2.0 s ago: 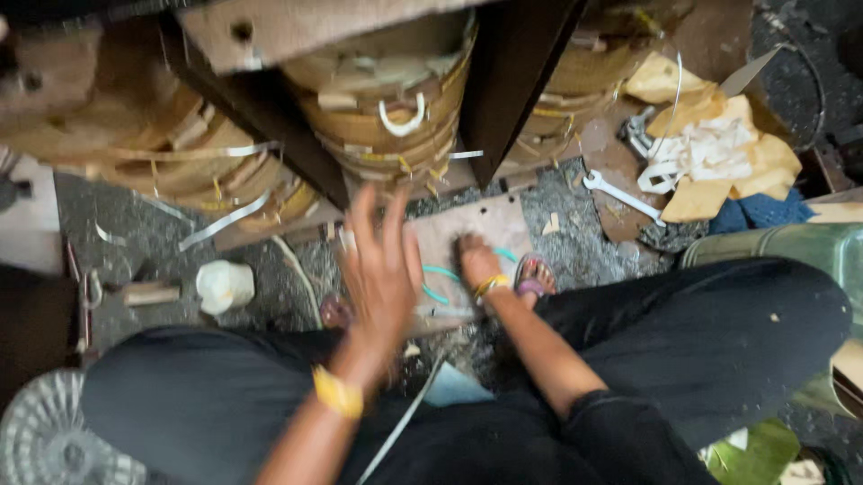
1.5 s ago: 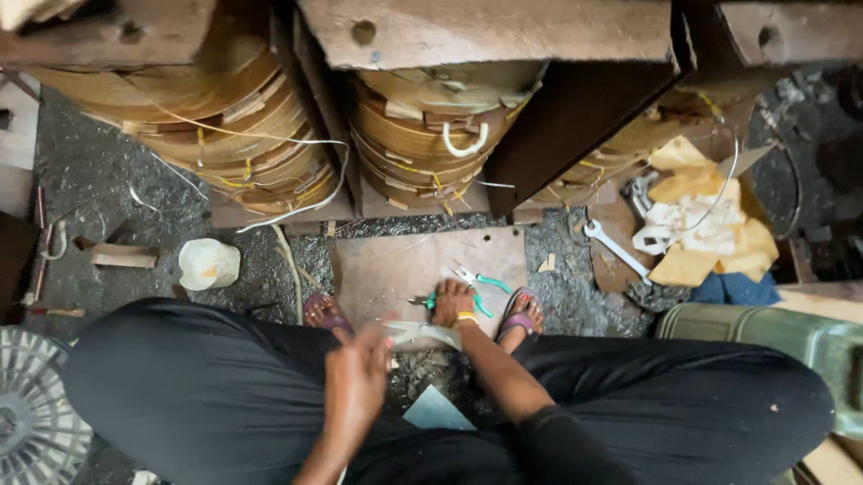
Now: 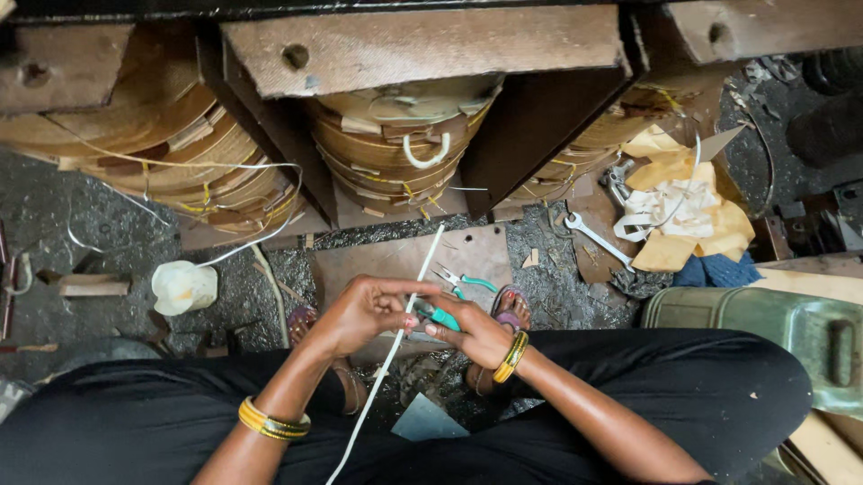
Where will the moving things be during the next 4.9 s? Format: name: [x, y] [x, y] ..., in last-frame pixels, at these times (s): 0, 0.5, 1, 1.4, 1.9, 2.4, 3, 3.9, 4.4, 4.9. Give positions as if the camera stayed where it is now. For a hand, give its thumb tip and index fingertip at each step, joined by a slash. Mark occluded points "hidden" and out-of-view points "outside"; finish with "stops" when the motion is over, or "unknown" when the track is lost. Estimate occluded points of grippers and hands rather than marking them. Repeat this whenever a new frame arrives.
green-handled wire cutters: [437, 315] [440, 312] [441, 317] [442, 315] [449, 320] [405, 348] [428, 348] [425, 340] [423, 337] [427, 361]
long white insulating sleeve: [382, 373] [382, 375] [377, 384] [383, 383] [388, 383] [365, 406] [361, 402] [353, 405] [351, 406] [356, 425]
short white sleeve piece: hidden hidden hidden hidden [449, 258] [414, 222] [414, 211] [382, 207] [376, 206] [313, 180]
short white sleeve piece: hidden hidden hidden hidden hidden hidden hidden [401, 298] [401, 297] [352, 268]
left hand: [415, 327]/[435, 288] [416, 332]/[441, 295] [424, 339]/[449, 300] [430, 336]/[455, 291] [432, 332]/[455, 282] [422, 293]/[432, 239] [422, 293]/[430, 241] [395, 267]/[401, 232] [397, 266]/[398, 227] [340, 239]/[338, 216]
right hand: [427, 331]/[421, 303] [430, 332]/[435, 323] [436, 333]/[434, 321] [436, 333]/[435, 323] [437, 333]/[439, 335] [411, 366]/[394, 335] [421, 365]/[430, 343] [414, 356]/[400, 339] [413, 352]/[412, 342] [411, 379]/[416, 361]

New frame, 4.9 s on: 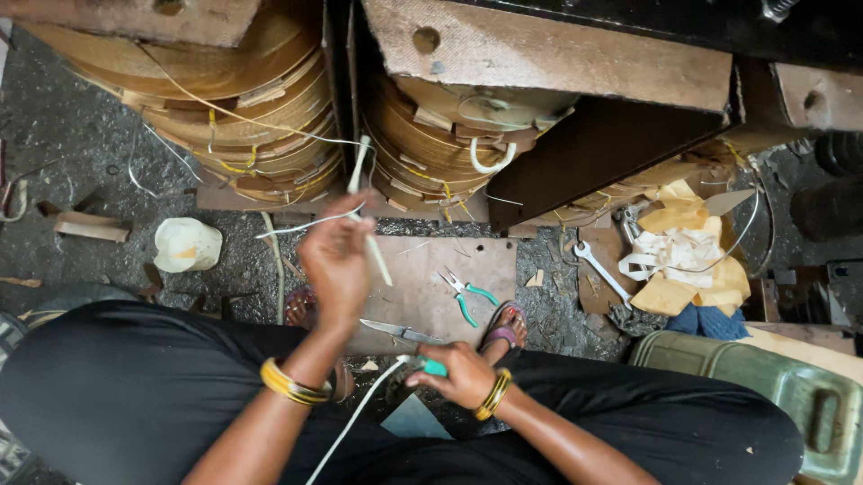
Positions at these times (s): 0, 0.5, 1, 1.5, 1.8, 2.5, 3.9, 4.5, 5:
long white insulating sleeve: [352, 418] [364, 411] [376, 405] stops
short white sleeve piece: [359, 164] [488, 273] [466, 262] [471, 337] [468, 339] [467, 332] [486, 205] [485, 192] [485, 193]
short white sleeve piece: [379, 260] [445, 345] [434, 217] [438, 242] [438, 244] [439, 244] [433, 250] [444, 185] [428, 250]
thin coil lead wire: [504, 201] [495, 199] [485, 197] [486, 207] [486, 207] [486, 207] [489, 185] [480, 198] [478, 208]
left hand: [372, 229]/[376, 206] [456, 311]/[470, 301] [461, 208]/[469, 204] [474, 246]/[480, 243] [474, 247]/[480, 244] [474, 245]/[480, 243] [482, 185]/[488, 186] [485, 178]/[487, 178] [479, 190]/[486, 191]
right hand: [409, 380]/[415, 362] [488, 258]/[477, 261] [460, 256]/[450, 259] [456, 323]/[454, 305] [450, 325]/[450, 304] [451, 316]/[451, 297] [470, 221]/[470, 208] [462, 222]/[457, 216] [465, 230]/[453, 227]

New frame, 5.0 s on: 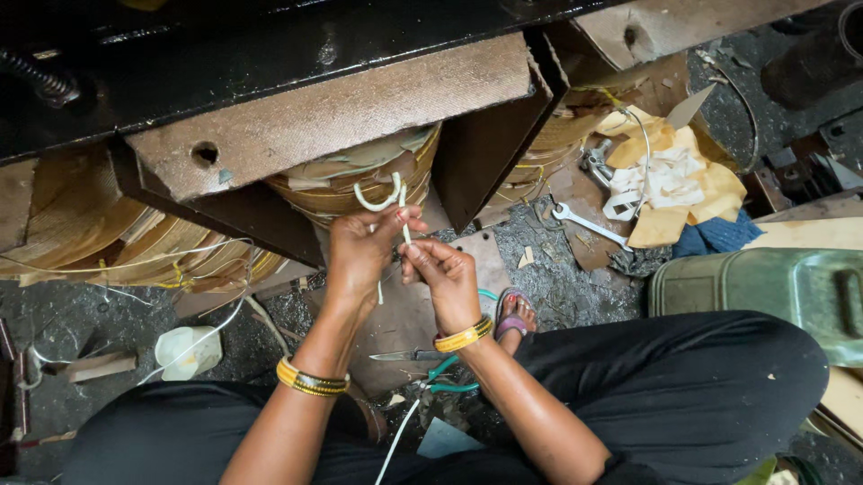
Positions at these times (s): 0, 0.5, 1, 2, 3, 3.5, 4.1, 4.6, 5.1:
green-handled needle-nose pliers: [483, 294] [483, 294] [483, 294] [483, 294] [450, 317] [403, 351] [426, 360] [432, 308] [432, 308]
short white sleeve piece: [379, 288] [378, 244] [397, 276] [425, 324] [411, 369] [404, 393] [424, 359] [439, 335] [431, 349]
thin coil lead wire: [406, 233] [407, 248] stops
thin coil lead wire: hidden hidden hidden [396, 278] [396, 273] [399, 285] [400, 265] [408, 267] [409, 266]
left hand: [404, 214]/[414, 211] [408, 221]/[421, 228] [399, 262]/[399, 246] [387, 227]/[396, 237] [387, 353]/[392, 366] [391, 360]/[398, 376] [371, 369]/[360, 365] [417, 295]/[422, 294] [421, 295]/[425, 295]
right hand: [411, 253]/[400, 254] [408, 269]/[404, 251] [403, 307]/[393, 293] [428, 289]/[416, 292] [463, 327]/[457, 315] [419, 366]/[415, 361] [442, 375]/[439, 356] [437, 330]/[426, 330] [425, 338]/[418, 326]

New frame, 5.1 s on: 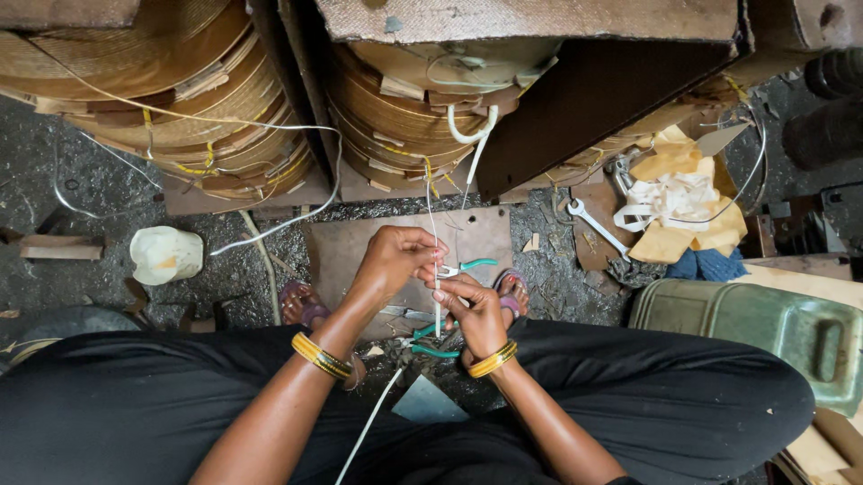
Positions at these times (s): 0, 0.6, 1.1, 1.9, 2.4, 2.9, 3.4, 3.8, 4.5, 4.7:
short white sleeve piece: [438, 307] [439, 308] [435, 307] [442, 233] [446, 234] [441, 219] [442, 227] [440, 222] [440, 211] [439, 209]
thin coil lead wire: [431, 220] [431, 220] [432, 218] [434, 188] [430, 184] [430, 182] [428, 185] [429, 180] [432, 175] [430, 172]
left hand: [440, 252]/[442, 252] [438, 252]/[441, 252] [439, 252]/[442, 251] [432, 174]/[436, 173] [431, 177]/[432, 181] [428, 183]/[439, 180] [429, 176]/[435, 184] [434, 177]/[432, 181] [435, 173]/[432, 178] [432, 176]/[443, 182]
right hand: [435, 295]/[429, 282] [435, 293]/[429, 282] [436, 289]/[431, 280] [440, 199]/[433, 201] [433, 192]/[425, 199] [434, 184]/[423, 196] [433, 197]/[428, 199] [435, 197]/[426, 201] [437, 211]/[431, 210] [437, 201]/[428, 207]

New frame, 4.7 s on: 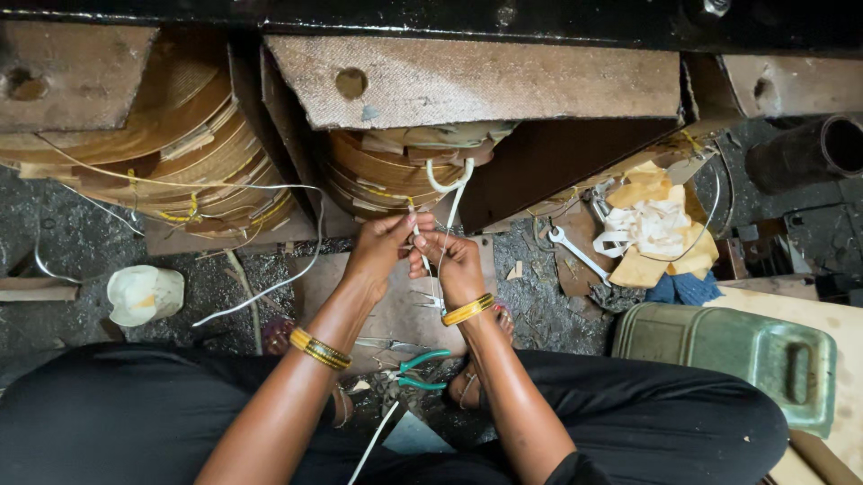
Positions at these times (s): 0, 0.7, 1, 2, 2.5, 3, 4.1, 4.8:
short white sleeve piece: [421, 247] [420, 232] [424, 236] [427, 232] [419, 221] hidden hidden hidden
thin coil lead wire: [442, 251] [442, 251] [442, 251] [442, 251] [442, 251] [449, 234] [453, 210] [447, 209]
thin coil lead wire: [411, 210] [418, 210] [432, 270] [435, 266] [435, 264] [440, 260] hidden hidden
left hand: [413, 215]/[425, 220] [421, 216]/[433, 217] [425, 217]/[428, 218] [417, 200]/[429, 202] [412, 214]/[428, 220] [444, 219]/[447, 210] [433, 202]/[437, 196] [431, 206]/[449, 192]
right hand: [419, 239]/[410, 244] [422, 240]/[414, 249] [427, 272]/[418, 276] [438, 278]/[431, 280] [436, 278]/[429, 279] [444, 236]/[437, 238] [453, 211]/[452, 206] [459, 198]/[450, 205]

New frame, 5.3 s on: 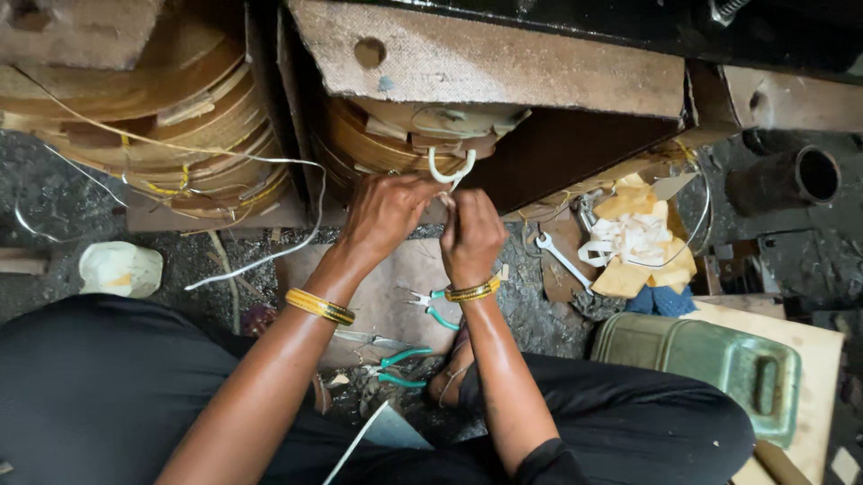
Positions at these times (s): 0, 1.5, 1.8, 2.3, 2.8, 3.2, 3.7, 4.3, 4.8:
thin coil lead wire: [446, 201] [445, 207] [448, 193] [447, 192] [447, 220] [445, 199] [450, 209] [450, 210] [447, 193]
right hand: [451, 200]/[457, 202] [449, 199]/[454, 199] [464, 195]/[446, 209] [448, 196]/[457, 200] [463, 215]/[463, 211] [439, 199]/[441, 205] [452, 220]/[476, 207] [468, 205]/[467, 210] [441, 198]/[450, 199]

